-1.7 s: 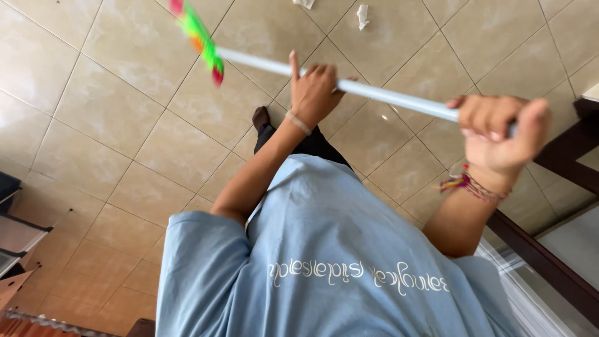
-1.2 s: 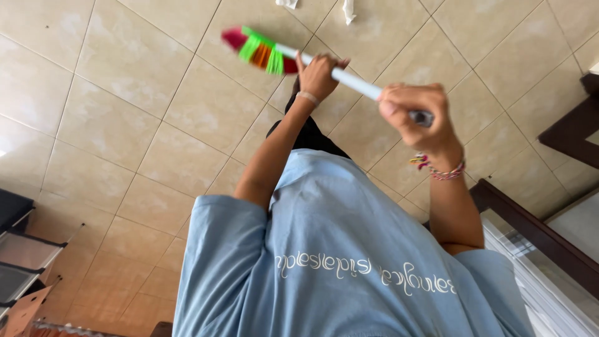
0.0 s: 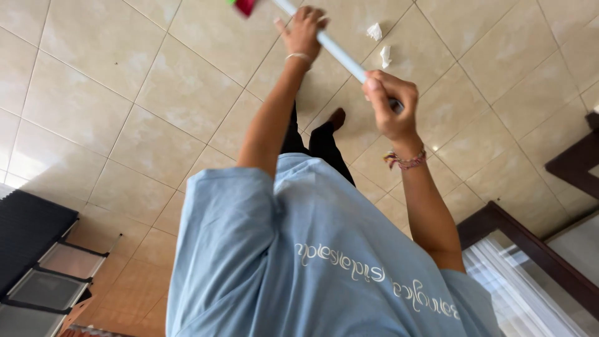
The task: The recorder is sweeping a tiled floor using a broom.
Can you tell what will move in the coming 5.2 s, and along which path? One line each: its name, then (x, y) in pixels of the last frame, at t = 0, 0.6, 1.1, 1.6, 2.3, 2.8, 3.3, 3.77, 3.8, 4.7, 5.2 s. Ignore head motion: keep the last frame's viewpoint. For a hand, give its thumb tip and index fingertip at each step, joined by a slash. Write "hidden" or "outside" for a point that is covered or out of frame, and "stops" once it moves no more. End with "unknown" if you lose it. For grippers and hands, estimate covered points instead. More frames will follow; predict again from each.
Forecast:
broom with green head and pale handle: (304, 21) (332, 73) (417, 72) (432, 187) (467, 188) (439, 191) (467, 192) (464, 240) (463, 232) (565, 233) (551, 106)
left hand: (321, 26)/(325, 17) (347, 79)/(334, 87) (424, 106)/(406, 100) (404, 207)/(403, 204) (428, 211)/(431, 211) (397, 197)/(402, 196) (427, 198)/(427, 197) (425, 237)/(423, 234) (422, 229)/(421, 228) (506, 249)/(507, 241) (482, 117)/(483, 113)
right hand: (373, 79)/(366, 92) (456, 125)/(447, 143) (486, 209)/(459, 219) (479, 283)/(457, 283) outside/(452, 327) (481, 283)/(455, 273) (470, 302)/(446, 294) (494, 306)/(466, 298) (492, 301)/(465, 291) outside/(584, 268) (594, 202)/(564, 201)

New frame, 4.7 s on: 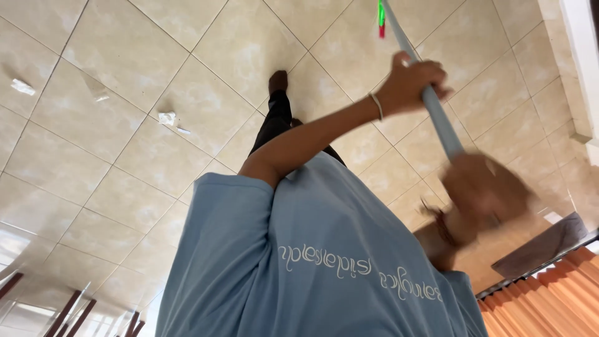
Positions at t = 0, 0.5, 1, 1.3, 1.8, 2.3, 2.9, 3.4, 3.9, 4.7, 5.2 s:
broom with green head and pale handle: (412, 60) (239, 53) outside outside outside outside outside outside outside outside hidden
left hand: (444, 95)/(426, 96) (275, 63)/(270, 66) (464, 33)/(453, 15) outside outside outside outside outside outside outside unknown
right hand: (436, 133)/(415, 144) (342, 63)/(338, 95) outside/(535, 126) outside outside outside unknown

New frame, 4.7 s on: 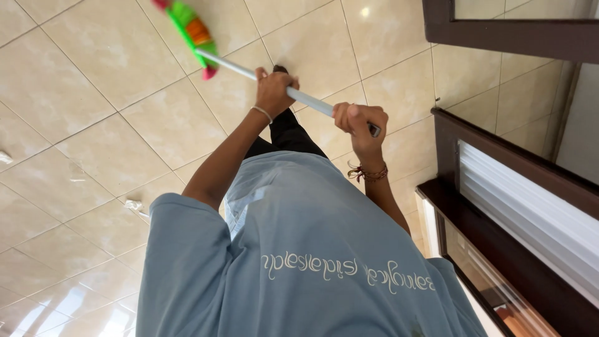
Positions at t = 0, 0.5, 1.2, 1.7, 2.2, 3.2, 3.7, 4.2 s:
broom with green head and pale handle: (267, 81) (384, 33) outside outside outside outside outside outside
left hand: (299, 83)/(291, 96) (418, 51)/(398, 65) (355, 1)/(351, 3) outside outside outside outside outside
right hand: (358, 108)/(359, 134) (453, 130)/(435, 139) outside/(452, 45) outside outside outside unknown

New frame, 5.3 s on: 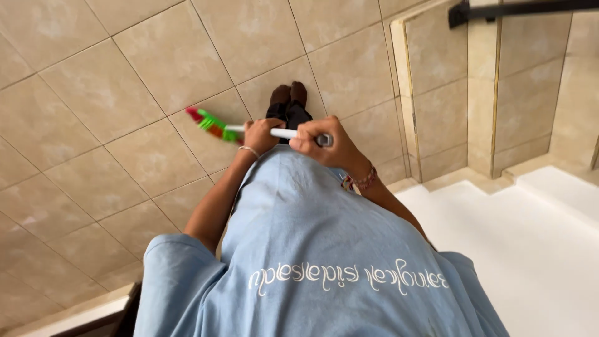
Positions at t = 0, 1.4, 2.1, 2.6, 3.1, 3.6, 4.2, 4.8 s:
broom with green head and pale handle: (260, 131) (52, 92) outside outside outside outside outside outside
left hand: (278, 131)/(283, 124) (100, 85)/(95, 85) outside outside outside outside outside outside/(79, 1)
right hand: (295, 142)/(313, 147) (38, 74)/(67, 87) outside outside outside outside outside outside

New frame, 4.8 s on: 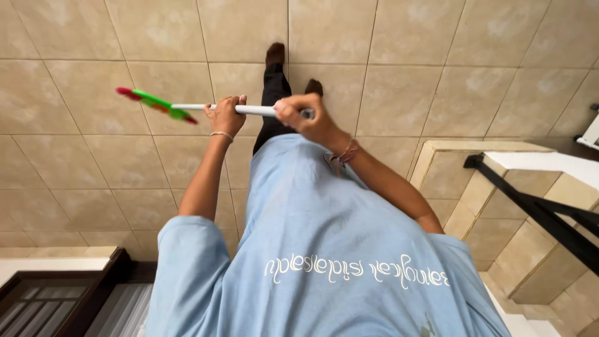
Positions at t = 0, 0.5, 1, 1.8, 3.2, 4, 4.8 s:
broom with green head and pale handle: (225, 109) outside outside outside outside outside outside
left hand: (244, 94)/(241, 105) (377, 14)/(367, 24) (355, 34)/(350, 17) outside outside outside outside
right hand: (286, 104)/(284, 117) (397, 51)/(393, 87) (552, 73)/(530, 109) outside outside outside outside

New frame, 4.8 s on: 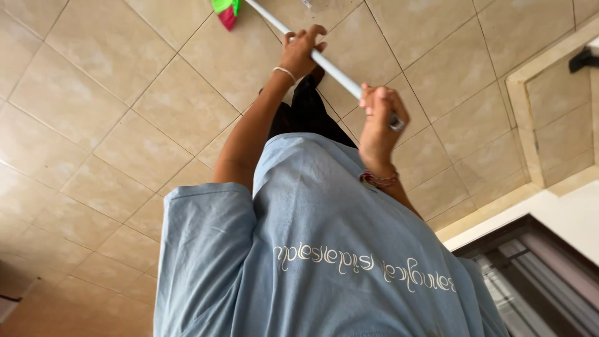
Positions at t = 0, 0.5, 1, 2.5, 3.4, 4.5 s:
broom with green head and pale handle: (298, 41) (320, 77) outside (384, 102) (376, 215) (366, 188)
left hand: (322, 46)/(323, 34) (335, 77)/(335, 76) outside (348, 119)/(348, 118) (341, 214)/(343, 214) (336, 187)/(336, 187)
right hand: (383, 91)/(374, 102) (457, 98)/(455, 113) (456, 73)/(467, 84) (415, 200)/(382, 198) (399, 303)/(374, 293) (390, 281)/(369, 276)

